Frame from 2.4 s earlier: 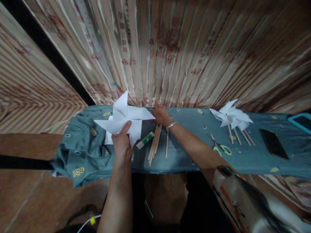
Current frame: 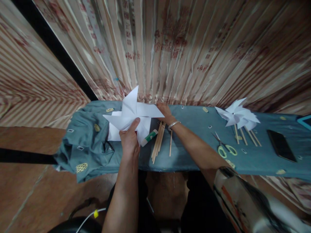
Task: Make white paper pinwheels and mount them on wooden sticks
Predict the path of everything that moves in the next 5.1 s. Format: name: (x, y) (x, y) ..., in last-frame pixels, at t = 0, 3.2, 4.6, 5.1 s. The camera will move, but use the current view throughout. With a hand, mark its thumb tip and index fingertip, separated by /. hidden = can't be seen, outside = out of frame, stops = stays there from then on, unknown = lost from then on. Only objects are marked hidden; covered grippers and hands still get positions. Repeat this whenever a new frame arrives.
white paper pinwheel: (135, 115) (142, 115) (138, 116) (137, 116)
left hand: (139, 119)/(133, 113) (147, 118)/(142, 115) (143, 119)/(138, 116) (141, 119)/(136, 116)

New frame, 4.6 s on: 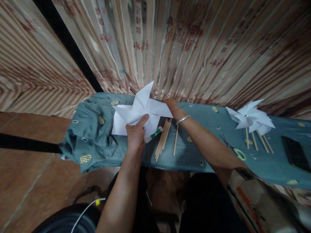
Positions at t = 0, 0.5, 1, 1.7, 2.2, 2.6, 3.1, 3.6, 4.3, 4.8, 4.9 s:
white paper pinwheel: (145, 111) (144, 111) (143, 110) (143, 110) (143, 111) (144, 111) (146, 110) (147, 110) (182, 122) (197, 130) (199, 130)
left hand: (149, 115)/(144, 110) (148, 115)/(142, 110) (147, 115)/(142, 110) (148, 114)/(143, 110) (147, 114)/(142, 110) (148, 115)/(142, 110) (150, 114)/(145, 110) (151, 114)/(145, 109) (186, 126)/(179, 122) (199, 132)/(193, 127) (201, 133)/(194, 128)

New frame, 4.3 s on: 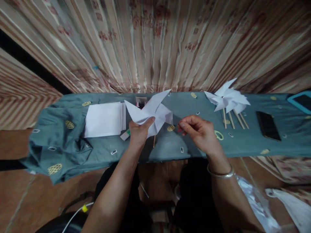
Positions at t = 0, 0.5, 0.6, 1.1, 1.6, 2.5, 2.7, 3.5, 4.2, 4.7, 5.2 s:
white paper pinwheel: (153, 115) (171, 120) (173, 120) (177, 124) (178, 125) (178, 126) (178, 126) (178, 129) (177, 132) stops
left hand: (156, 117)/(151, 115) (173, 122)/(167, 117) (174, 122)/(169, 118) (178, 126)/(174, 122) (178, 127)/(173, 124) (179, 128)/(173, 126) (181, 129)/(176, 127) (179, 132)/(173, 129) stops
right hand: (180, 123)/(179, 127) (184, 128)/(182, 127) (185, 128)/(183, 127) (180, 128)/(180, 128) (180, 128)/(180, 128) (179, 128)/(179, 129) (179, 128)/(179, 129) (179, 132)/(188, 111) (180, 134)/(185, 113) (179, 134)/(183, 115) (178, 134)/(182, 115)

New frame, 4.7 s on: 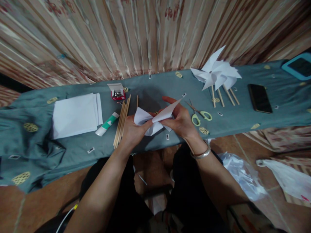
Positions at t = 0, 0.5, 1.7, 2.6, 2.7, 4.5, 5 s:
white paper pinwheel: (154, 120) (153, 119) (153, 121) (151, 119) (151, 119) (166, 123) (162, 123)
thin wooden stick: (138, 102) (138, 102) (138, 102) (138, 102) (138, 102) (154, 120) (156, 125)
left hand: (155, 120)/(153, 117) (155, 120)/(152, 116) (152, 120)/(149, 118) (153, 122)/(151, 118) (153, 122)/(151, 118) (156, 123)/(155, 122) (156, 127)/(154, 124)
right hand: (155, 121)/(161, 99) (154, 121)/(160, 99) (151, 122)/(156, 104) stops

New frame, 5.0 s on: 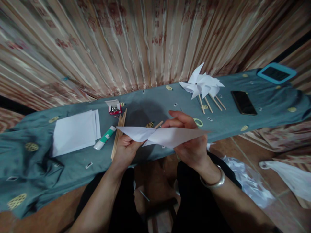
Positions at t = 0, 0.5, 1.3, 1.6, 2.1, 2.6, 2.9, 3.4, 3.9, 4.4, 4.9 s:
white paper pinwheel: (155, 133) (154, 133) (156, 131) (156, 129) (157, 131) (157, 128) (155, 125) (158, 122) (159, 122) (148, 117) (149, 107)
thin wooden stick: (150, 135) (150, 134) (148, 137) hidden hidden hidden hidden hidden hidden hidden (146, 150)
small metal thumbtack: hidden hidden hidden hidden hidden hidden hidden hidden hidden (149, 117) (149, 107)
left hand: (150, 137)/(148, 134) (150, 138)/(148, 133) (148, 139)/(150, 137) (146, 140)/(148, 138) (147, 141)/(149, 141) (146, 140)/(148, 137) (144, 139)/(146, 136) (143, 142)/(149, 138) (144, 143)/(146, 150) (139, 139)/(140, 142) (155, 140)/(153, 132)
right hand: (162, 135)/(166, 116) (162, 135)/(167, 115) (167, 131)/(164, 125) (164, 130)/(168, 114) (162, 131)/(166, 116) (158, 129)/(161, 120) (157, 127)/(158, 121) (159, 124)/(161, 117) (160, 124)/(161, 118) (169, 115)/(177, 104) (170, 141)/(167, 134)

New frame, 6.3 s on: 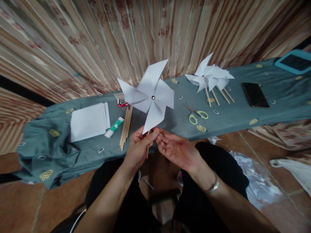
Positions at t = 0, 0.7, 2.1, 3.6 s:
white paper pinwheel: (153, 98) (151, 98) (164, 97) (150, 91)
thin wooden stick: (148, 141) (150, 141) (159, 114) (155, 129)
small metal thumbtack: (153, 98) (151, 98) hidden (150, 91)
left hand: (160, 134)/(157, 127) (156, 127)/(157, 124) (160, 129)/(157, 124) (157, 125)/(155, 121)
right hand: (162, 136)/(160, 129) (165, 135)/(160, 128) (171, 122)/(169, 120) (153, 138)/(154, 143)

